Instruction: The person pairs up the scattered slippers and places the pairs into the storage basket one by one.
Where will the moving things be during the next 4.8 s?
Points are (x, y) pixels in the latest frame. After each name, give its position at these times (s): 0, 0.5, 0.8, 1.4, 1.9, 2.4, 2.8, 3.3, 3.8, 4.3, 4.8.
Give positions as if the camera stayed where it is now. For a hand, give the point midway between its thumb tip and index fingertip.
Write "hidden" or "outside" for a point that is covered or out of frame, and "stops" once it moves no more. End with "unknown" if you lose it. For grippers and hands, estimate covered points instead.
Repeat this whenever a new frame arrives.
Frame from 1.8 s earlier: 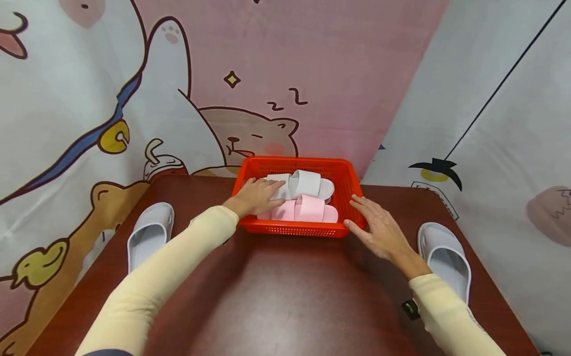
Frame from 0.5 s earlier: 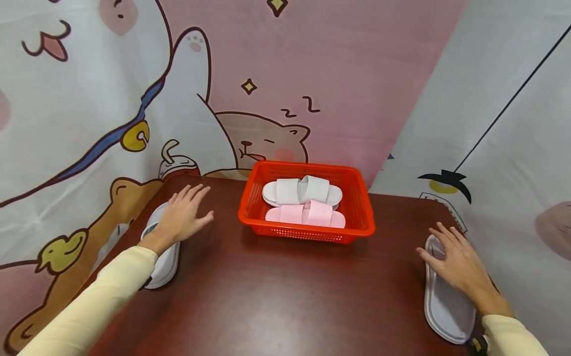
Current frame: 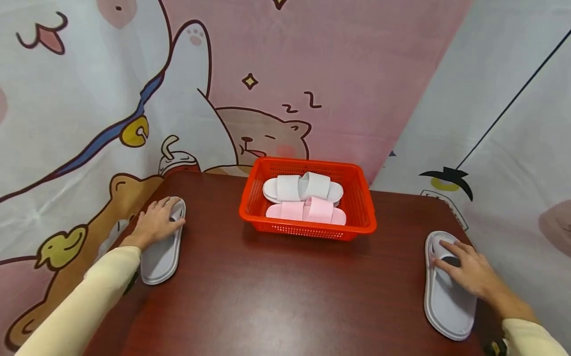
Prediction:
light gray slipper: (163, 242) (175, 242) (183, 242) (189, 239) (188, 239) (189, 237) (195, 236) (201, 241) (217, 250) (235, 252) (243, 256)
light gray slipper: (449, 285) (438, 282) (435, 282) (441, 277) (439, 275) (421, 265) (409, 266) (402, 268) (390, 274) (375, 274) (354, 272)
left hand: (188, 210) (194, 210) (197, 208) (188, 226) (185, 235) (190, 234) (193, 234) (198, 240) (213, 250) (230, 253) (242, 258)
right hand: (446, 250) (444, 250) (444, 250) (454, 267) (451, 267) (441, 265) (435, 263) (424, 267) (408, 273) (393, 275) (375, 276)

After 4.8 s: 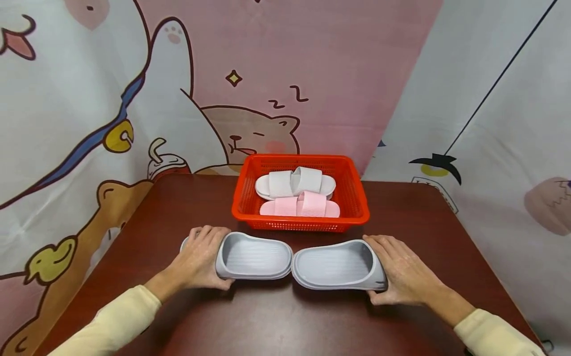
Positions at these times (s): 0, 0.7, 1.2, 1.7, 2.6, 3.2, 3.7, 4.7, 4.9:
light gray slipper: (238, 256) (251, 259) (257, 264) (262, 269) (276, 272) (278, 270) (280, 267) (269, 265) (267, 268)
light gray slipper: (350, 265) (338, 264) (326, 264) (320, 267) (313, 270) (311, 269) (308, 266) (298, 261) (294, 264)
left hand: (239, 258) (256, 260) (269, 265) (276, 269) (291, 271) (293, 269) (296, 268) (284, 265) (281, 267)
right hand: (371, 266) (356, 265) (345, 264) (339, 267) (321, 268) (316, 265) (315, 262) (309, 255) (317, 237)

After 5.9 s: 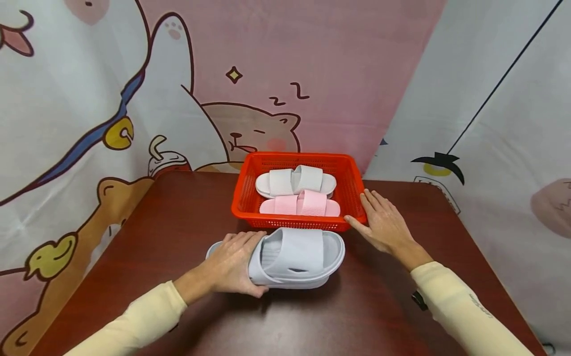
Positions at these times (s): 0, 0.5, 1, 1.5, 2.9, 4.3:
light gray slipper: (259, 264) (252, 252) (252, 226) (266, 198) (284, 180) hidden
light gray slipper: (289, 256) (284, 244) (286, 217) (300, 188) (310, 171) hidden
left hand: (273, 261) (268, 249) (269, 223) (282, 196) (299, 180) unknown

